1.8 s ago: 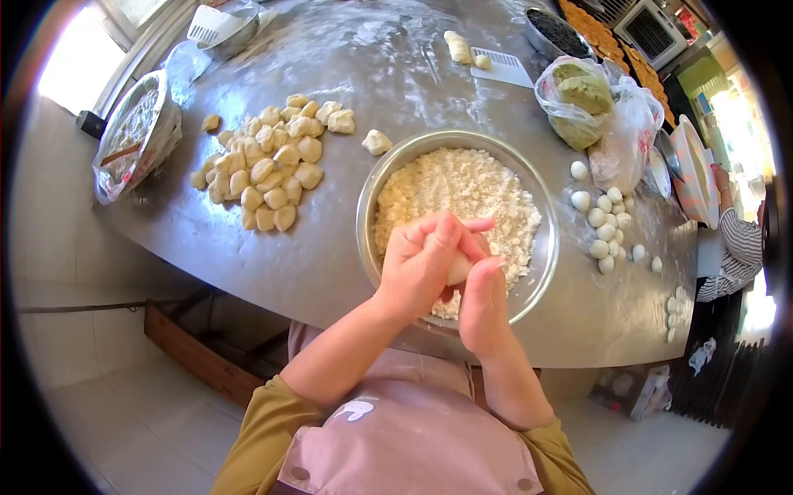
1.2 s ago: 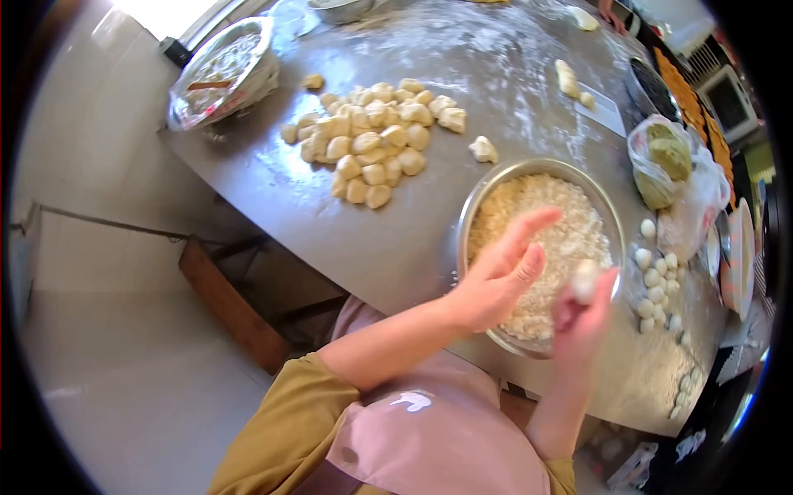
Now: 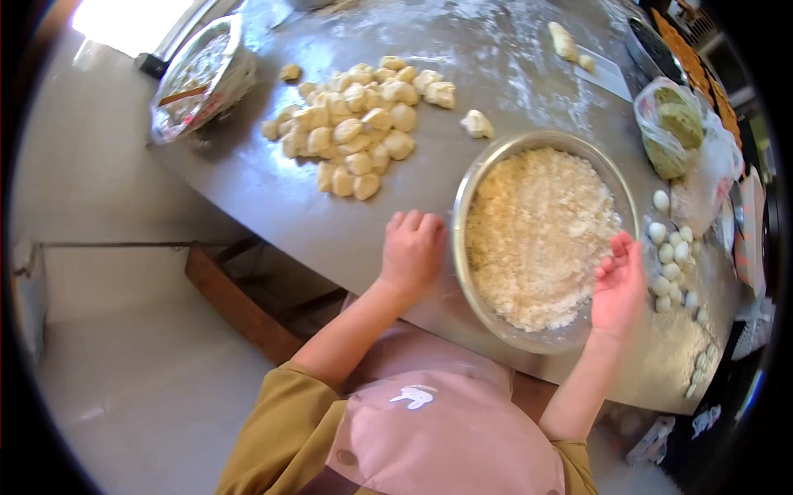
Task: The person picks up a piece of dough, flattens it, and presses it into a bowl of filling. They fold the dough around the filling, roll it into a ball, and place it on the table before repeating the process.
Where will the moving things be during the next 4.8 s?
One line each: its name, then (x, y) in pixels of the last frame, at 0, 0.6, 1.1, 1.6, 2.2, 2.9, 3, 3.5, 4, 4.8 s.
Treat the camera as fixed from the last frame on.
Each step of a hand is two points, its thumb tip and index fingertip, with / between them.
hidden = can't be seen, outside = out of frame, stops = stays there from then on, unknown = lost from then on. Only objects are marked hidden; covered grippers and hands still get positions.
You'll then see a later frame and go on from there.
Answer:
pale dough piece: hidden hidden (409, 253) (507, 271) (549, 254) (535, 234) (535, 232) (539, 242) (548, 252) (568, 269)
left hand: (432, 236)/(434, 224) (441, 244)/(437, 192) (406, 240)/(405, 240) (516, 248)/(527, 240) (539, 226)/(561, 227) (540, 218)/(548, 213) (539, 216)/(547, 212) (540, 229)/(551, 227) (553, 240)/(562, 235) (570, 258)/(581, 251)
right hand: (639, 245)/(622, 235) (522, 278)/(520, 251) (508, 316)/(509, 295) (542, 307)/(537, 300) (566, 264)/(569, 234) (581, 268)/(588, 249) (544, 311)/(550, 287) (577, 280)/(581, 265) (567, 267)/(568, 251) (543, 301)/(578, 236)

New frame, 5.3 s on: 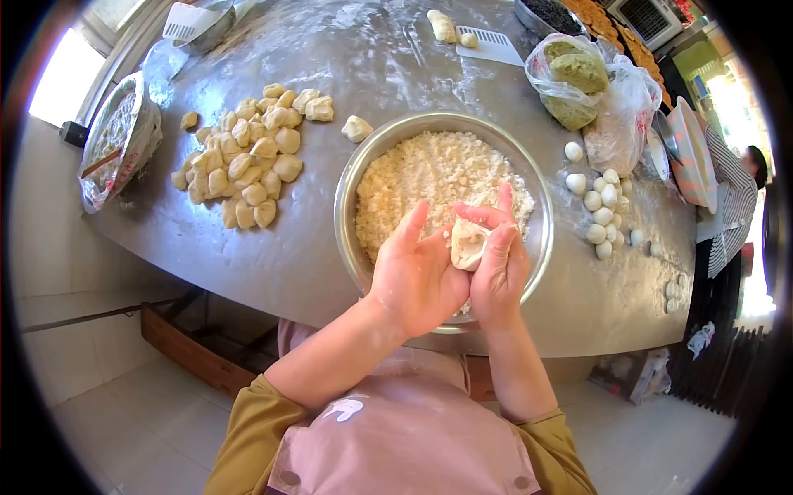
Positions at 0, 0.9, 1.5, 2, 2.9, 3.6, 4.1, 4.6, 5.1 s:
pale dough piece: (468, 244) (474, 244) hidden hidden (436, 250) (422, 242) (520, 232) hidden hidden
pale dough piece: (229, 213) (229, 213) (229, 213) (229, 213) (229, 213) (229, 213) (229, 213) (227, 221) (314, 259)
left hand: (431, 205)/(480, 212) (464, 233)/(484, 220) (459, 223)/(479, 192) (409, 175)/(431, 231) (409, 205)/(462, 211) (418, 216)/(455, 239) (353, 244)/(371, 204) (230, 230)/(221, 207) (321, 268)/(310, 242)
right hand: (502, 228)/(471, 216) (547, 234)/(494, 178) (509, 200)/(498, 175) (473, 246)/(505, 180) (469, 252)/(441, 219) (453, 253)/(431, 224) (553, 225)/(512, 215) (571, 205)/(547, 191) (532, 206)/(522, 200)

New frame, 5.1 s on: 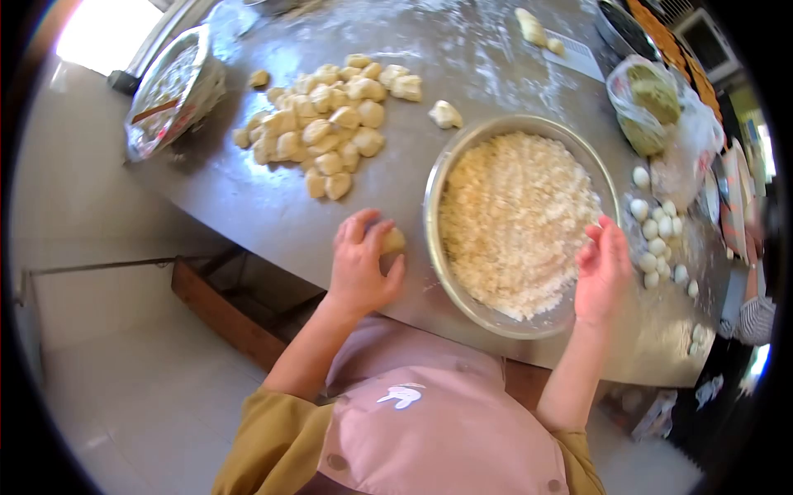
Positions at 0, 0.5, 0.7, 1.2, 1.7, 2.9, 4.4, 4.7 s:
pale dough piece: (390, 241) (385, 251) (383, 255) (379, 264) (511, 253) (510, 223) (572, 243) hidden
left hand: (395, 252)/(390, 223) (401, 237)/(399, 203) (416, 235)/(393, 186) (378, 258)/(368, 254) (513, 228)/(528, 234) (515, 214)/(521, 207) (562, 246)/(566, 208) (561, 251)/(579, 232)
right hand: (611, 228)/(602, 219) (518, 244)/(524, 209) (472, 237)/(466, 186) (479, 271)/(469, 251) (544, 256)/(542, 241) (559, 233)/(561, 208) (609, 227)/(580, 205) (585, 250)/(569, 201)

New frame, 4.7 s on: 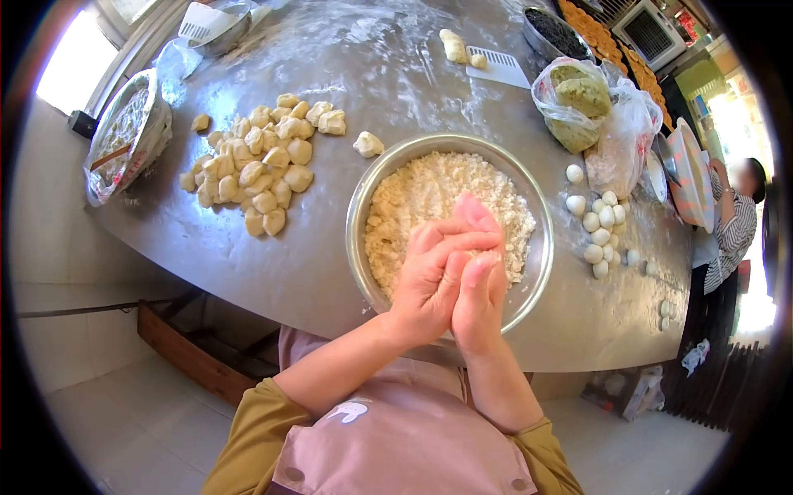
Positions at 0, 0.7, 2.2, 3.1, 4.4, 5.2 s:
pale dough piece: hidden hidden (441, 271) (462, 264) hidden hidden
pale dough piece: (254, 223) (254, 223) (254, 223) (254, 223) hidden (309, 281)
left hand: (466, 257)/(487, 237) (480, 234)/(503, 225) (444, 233)/(482, 259) (422, 257)/(455, 229) (324, 258)/(328, 244) (305, 288)/(299, 274)
right hand: (486, 253)/(477, 209) (531, 219)/(527, 173) (485, 252)/(435, 255) (498, 247)/(455, 244) (467, 246)/(472, 225) (412, 274)/(414, 251)

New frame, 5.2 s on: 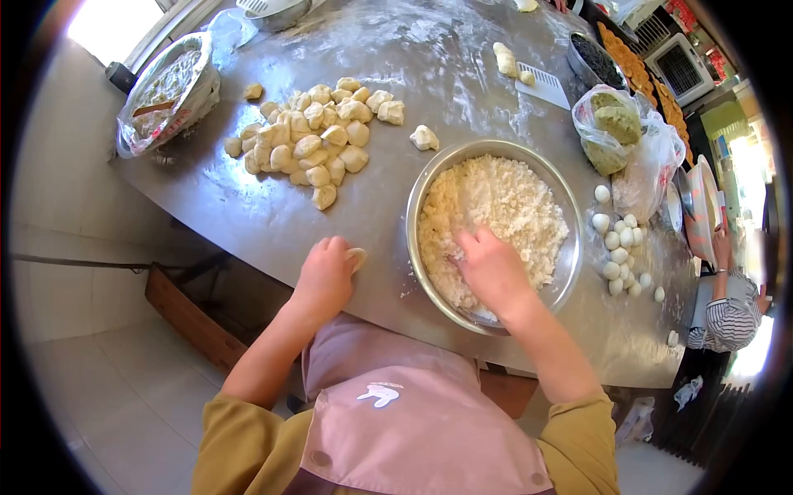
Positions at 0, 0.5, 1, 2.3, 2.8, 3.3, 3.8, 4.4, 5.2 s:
pale dough piece: (354, 259) (495, 254) (502, 226) (514, 235) (516, 236) (538, 244) hidden hidden (510, 242)
left hand: (351, 264)/(346, 251) (488, 228)/(503, 234) (499, 221)/(510, 219) (514, 251)/(520, 231) (521, 241)/(530, 230) (537, 250)/(544, 223) (522, 219)/(535, 199) (484, 187)/(503, 223) (514, 221)/(535, 236)
right hand: (458, 262)/(463, 241) (522, 241)/(520, 229) (511, 245)/(516, 225) (515, 248)/(511, 222) (530, 231)/(522, 219) (567, 239)/(530, 204) (524, 232)/(545, 191) (544, 250)/(563, 194) (556, 247)/(498, 230)

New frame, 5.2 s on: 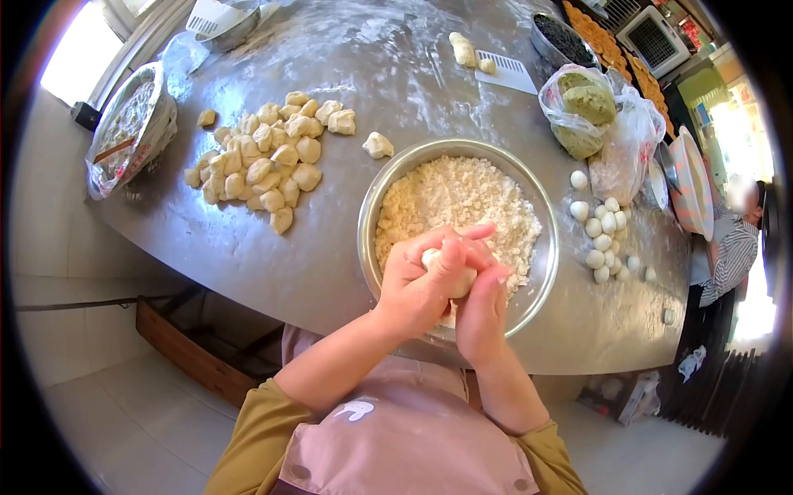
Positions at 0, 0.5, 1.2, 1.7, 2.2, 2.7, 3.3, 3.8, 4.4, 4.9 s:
pale dough piece: (450, 270) (432, 261) hidden hidden hidden hidden hidden hidden hidden hidden
pale dough piece: (281, 219) (281, 219) (281, 219) (282, 219) (328, 256) hidden hidden (310, 280) (432, 256) (452, 249)
left hand: (455, 244)/(488, 251) (449, 247)/(483, 246) (438, 266)/(471, 269) (288, 222)/(260, 202) (343, 267)/(335, 244) (337, 261)/(337, 236) (352, 270)/(330, 220) (305, 272)/(309, 279) (439, 242)/(449, 232) (433, 227)/(458, 231)
right hand: (510, 266)/(448, 246) (487, 271)/(450, 242) (471, 273)/(430, 255) (601, 226)/(567, 203) (545, 235)/(524, 226) (537, 233)/(518, 230) (458, 250)/(471, 224) (430, 316)/(431, 294) (478, 307)/(477, 294) (456, 256)/(458, 228)

